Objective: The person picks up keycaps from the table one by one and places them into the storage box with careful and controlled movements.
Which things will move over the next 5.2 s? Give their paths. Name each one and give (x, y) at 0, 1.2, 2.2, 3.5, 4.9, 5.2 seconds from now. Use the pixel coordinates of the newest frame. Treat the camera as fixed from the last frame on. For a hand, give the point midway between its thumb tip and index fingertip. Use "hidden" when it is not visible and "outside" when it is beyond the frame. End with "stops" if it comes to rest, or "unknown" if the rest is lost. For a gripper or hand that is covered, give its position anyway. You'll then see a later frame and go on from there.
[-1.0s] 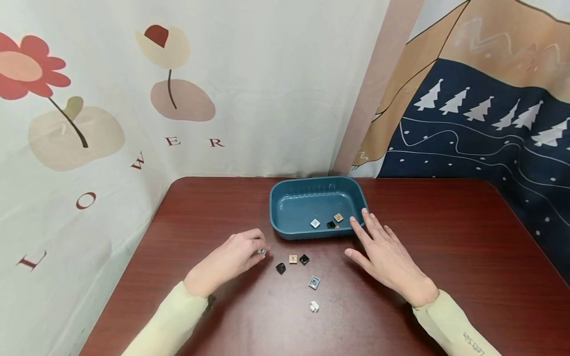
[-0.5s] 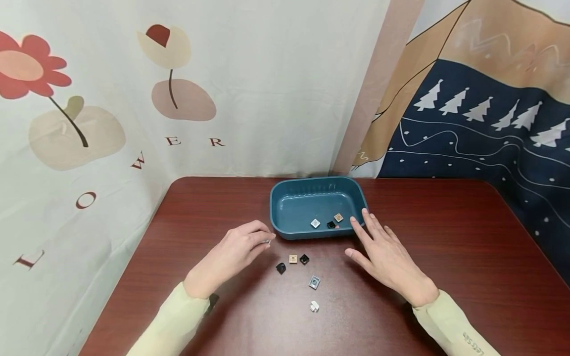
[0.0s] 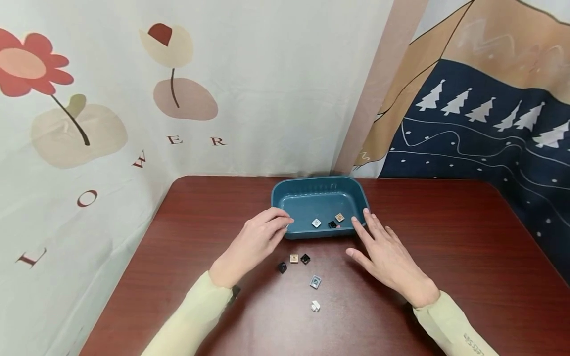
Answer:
left hand: (282, 227) (295, 213) (292, 216) (283, 268) (278, 262) (284, 253)

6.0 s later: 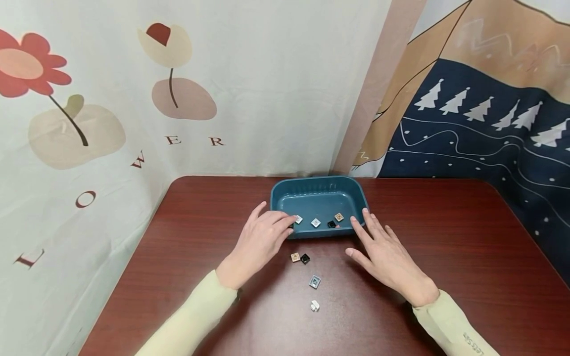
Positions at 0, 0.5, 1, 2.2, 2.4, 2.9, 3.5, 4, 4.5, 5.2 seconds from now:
left hand: (287, 225) (283, 216) (282, 214) (286, 250) (289, 259) (295, 265) (290, 264) (286, 261) (288, 252) (291, 228)

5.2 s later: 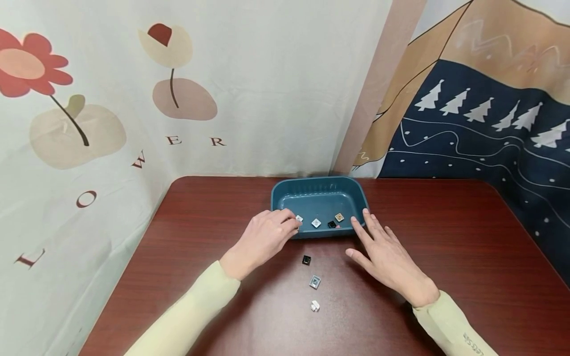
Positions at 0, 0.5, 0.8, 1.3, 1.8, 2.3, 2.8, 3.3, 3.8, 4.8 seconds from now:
black keycap: (306, 260) (306, 260) (306, 260) (306, 260) (306, 260) (306, 260) (306, 260) hidden hidden (328, 261)
left hand: (291, 228) (287, 220) (287, 218) (288, 217) (285, 215) (272, 213) (266, 218) (256, 218) (252, 221) unknown

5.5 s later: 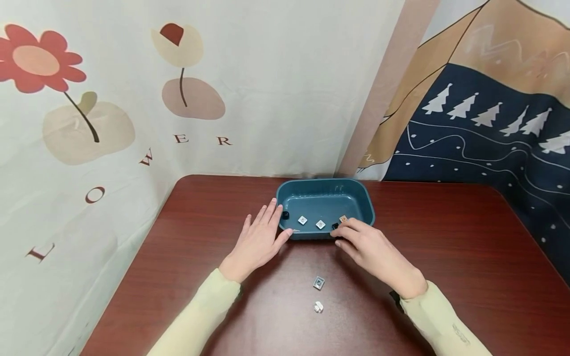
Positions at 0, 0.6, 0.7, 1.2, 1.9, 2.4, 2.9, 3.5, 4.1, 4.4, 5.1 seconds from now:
black keycap: (336, 238) (330, 211) (329, 209) (327, 210) (332, 217) stops
gray keycap: (319, 283) (319, 283) (319, 283) (319, 283) (319, 283) (319, 283) hidden hidden (318, 284) (321, 283) (333, 271)
right hand: (327, 241) (319, 213) (318, 211) (315, 210) (314, 216) (307, 250) (300, 277) (301, 284) (313, 286) (315, 286) (325, 275)

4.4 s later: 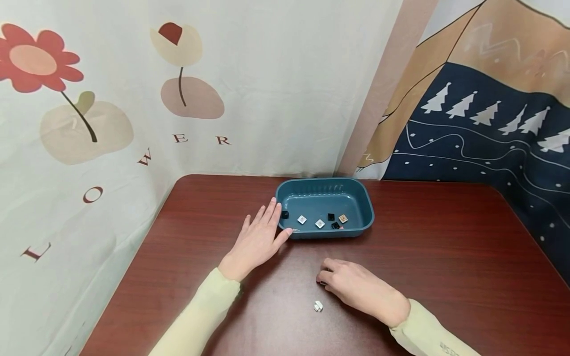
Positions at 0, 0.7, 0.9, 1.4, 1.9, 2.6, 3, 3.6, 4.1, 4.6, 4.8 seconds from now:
gray keycap: (321, 283) (332, 271) (334, 265) (336, 239) (330, 215) (324, 215) stops
right hand: (314, 286) (325, 275) (325, 268) (326, 242) (320, 218) (313, 215) (313, 214) (306, 225) (302, 253) (297, 287) (296, 304)

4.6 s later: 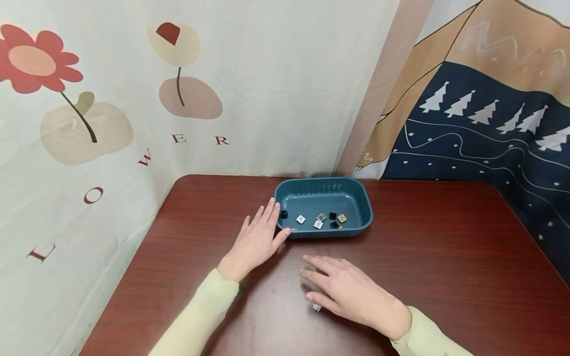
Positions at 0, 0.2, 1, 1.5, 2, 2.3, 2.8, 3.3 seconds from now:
shiny white keycap: (316, 307) (316, 307) hidden hidden (314, 293) (320, 277) (326, 242) hidden
right hand: (295, 286) (294, 303) (307, 311) (309, 308) (306, 296) (310, 279) (315, 243) unknown

